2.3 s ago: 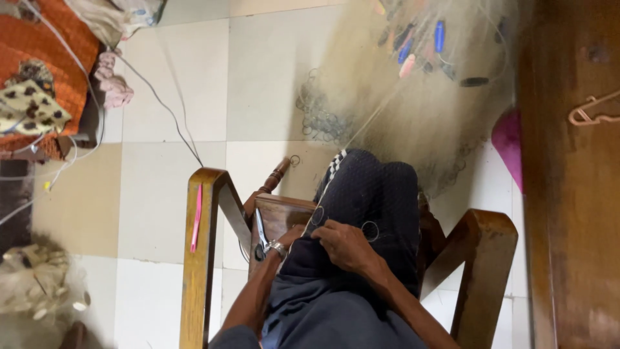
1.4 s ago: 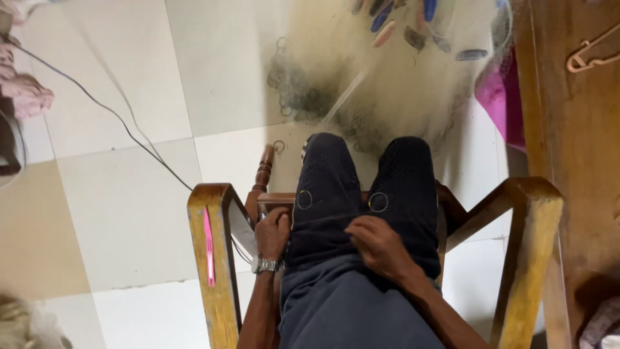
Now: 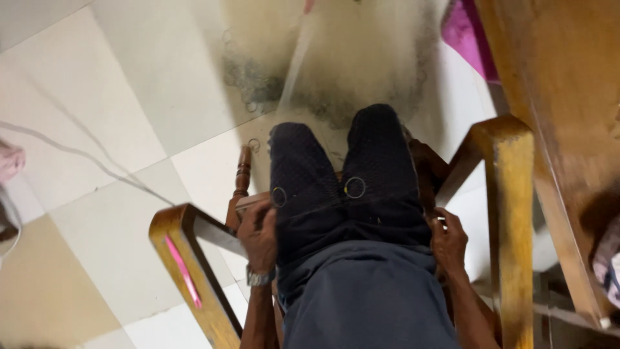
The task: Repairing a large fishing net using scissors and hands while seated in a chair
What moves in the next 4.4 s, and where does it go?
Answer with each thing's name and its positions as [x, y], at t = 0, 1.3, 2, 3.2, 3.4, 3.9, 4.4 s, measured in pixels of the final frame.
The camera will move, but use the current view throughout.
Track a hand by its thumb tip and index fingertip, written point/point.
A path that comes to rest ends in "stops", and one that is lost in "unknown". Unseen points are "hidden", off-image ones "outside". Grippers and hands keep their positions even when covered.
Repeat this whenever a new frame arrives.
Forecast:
black-handled metal scissors: hidden [249, 237] [354, 213] [394, 199] [393, 201] [383, 205] [379, 197]
large translucent fishing net: [339, 68] [322, 70] [315, 72] [305, 78] [304, 79] [303, 82] [298, 84]
left hand: [273, 208]/[270, 201] [258, 239]/[250, 237] [359, 216]/[356, 212] [362, 207]/[364, 199] stops
right hand: [436, 218]/[437, 208] [431, 216]/[427, 210] [372, 246]/[368, 222] [396, 225]/[396, 202] [394, 221]/[393, 212] [385, 222]/[383, 220] [390, 217]/[387, 206]

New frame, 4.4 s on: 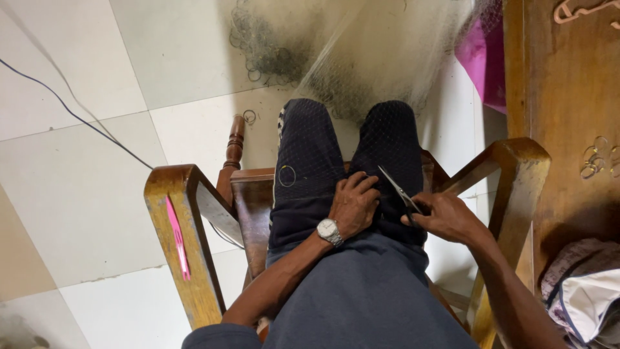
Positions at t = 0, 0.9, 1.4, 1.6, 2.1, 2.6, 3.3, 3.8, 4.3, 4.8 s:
black-handled metal scissors: [404, 197] [397, 190] [397, 190] [397, 189] [402, 208] [395, 205] [400, 199] [393, 200] [389, 195] [384, 191]
right hand: [412, 217]/[408, 206] [399, 208]/[401, 198] [398, 211]/[401, 200] [402, 212]/[403, 202] [408, 225]/[404, 220] [400, 215]/[386, 220] [403, 217]/[401, 207] [391, 214]/[388, 217] [387, 204]/[382, 210] [383, 200]/[380, 207]

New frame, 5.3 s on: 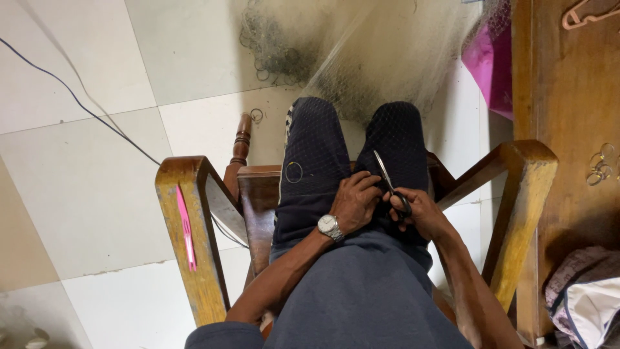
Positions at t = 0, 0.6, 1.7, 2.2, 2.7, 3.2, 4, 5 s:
black-handled metal scissors: [390, 186] [391, 185] [388, 185] [407, 208] [429, 204] [420, 203] [420, 202] [406, 200]
large translucent fishing net: [359, 63] [359, 63] [357, 63] [358, 63] [366, 63] [371, 61] [387, 64] [391, 64]
left hand: [378, 198]/[380, 195] [378, 200]/[380, 197] [378, 201]/[378, 199] [380, 204]/[379, 202] [383, 209]/[383, 203] [376, 178]/[381, 177] [386, 159]/[386, 161] [390, 160]/[384, 161]
right hand: [387, 196]/[386, 202] [390, 191]/[384, 200] [386, 192]/[383, 200] [413, 223]/[401, 223] [418, 235]/[411, 211] [406, 231]/[405, 215] [404, 233]/[407, 216] [412, 210]/[391, 212]

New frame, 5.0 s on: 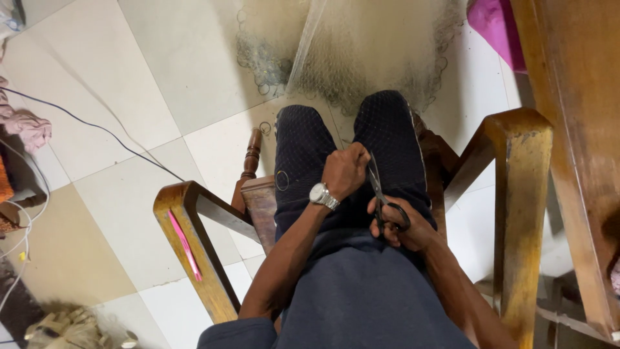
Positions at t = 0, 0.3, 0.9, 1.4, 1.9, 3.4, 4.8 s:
black-handled metal scissors: [380, 196] [376, 186] [395, 210] [394, 198] [381, 196] [377, 198] [369, 185]
large translucent fishing net: [347, 61] [347, 60] [344, 59] [327, 62] [320, 68] stops
left hand: [366, 156]/[362, 158] [365, 160]/[360, 162] [339, 177]/[339, 186] [346, 172]/[344, 165] [350, 168]/[350, 161] [356, 168]/[358, 168] [353, 175]/[354, 171]
right hand: [383, 206]/[370, 209] [378, 192]/[365, 197] [396, 230]/[381, 223] [382, 227]/[382, 215] [371, 228]/[378, 216] [369, 231]/[386, 221] [363, 214]/[386, 207]

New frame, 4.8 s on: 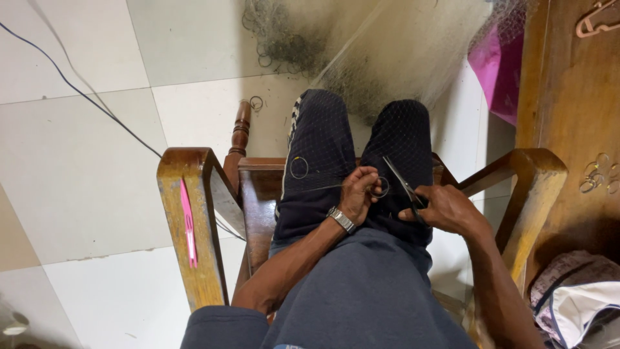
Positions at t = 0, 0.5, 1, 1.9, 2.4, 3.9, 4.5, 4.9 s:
black-handled metal scissors: [406, 188] [409, 199] [405, 188] [398, 180] [396, 179] [401, 197] [425, 178] [427, 182]
left hand: [377, 174]/[376, 170] [376, 176]/[375, 171] [375, 176]/[375, 167] [375, 176]/[376, 169] [375, 175]/[377, 170] [375, 163]/[376, 159] [368, 210]/[368, 210] [385, 153]/[394, 157]
right hand: [397, 216]/[417, 212] [400, 230]/[421, 226] [394, 217]/[413, 212] [397, 204]/[402, 195] [398, 202]/[400, 194] [391, 226]/[398, 217] [398, 195]/[407, 180] [403, 196]/[410, 183]

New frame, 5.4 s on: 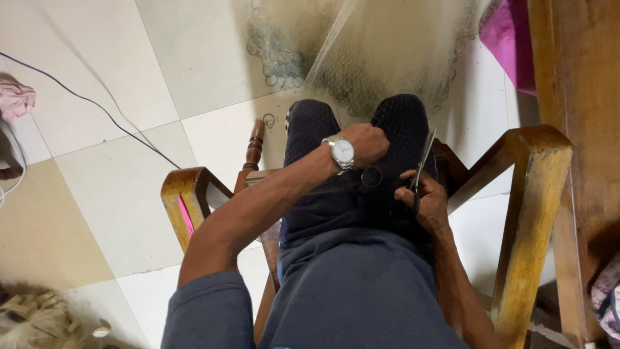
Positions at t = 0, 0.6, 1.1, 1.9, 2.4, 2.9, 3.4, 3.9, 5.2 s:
black-handled metal scissors: [418, 174] [414, 173] [410, 175] [377, 206] [364, 195] [365, 187] [379, 210] [406, 204] [381, 176]
large translucent fishing net: [362, 60] [357, 60] [354, 62] [351, 61] [351, 61] [354, 61] [349, 60] [340, 63] [334, 65]
left hand: [376, 144]/[370, 153] [364, 143]/[361, 143] [366, 156]/[366, 156] [361, 151]/[357, 153] [357, 156]/[356, 156] [360, 157]/[358, 158] [334, 159]/[334, 165] [355, 206]/[355, 196] [357, 202]/[358, 203]
right hand: [396, 192]/[402, 177] [391, 191]/[397, 177] [388, 190]/[395, 177] [378, 224]/[367, 217] [364, 207]/[352, 206] [360, 201]/[354, 198] [376, 235]/[366, 221] [392, 232]/[394, 215] [371, 201]/[393, 182]

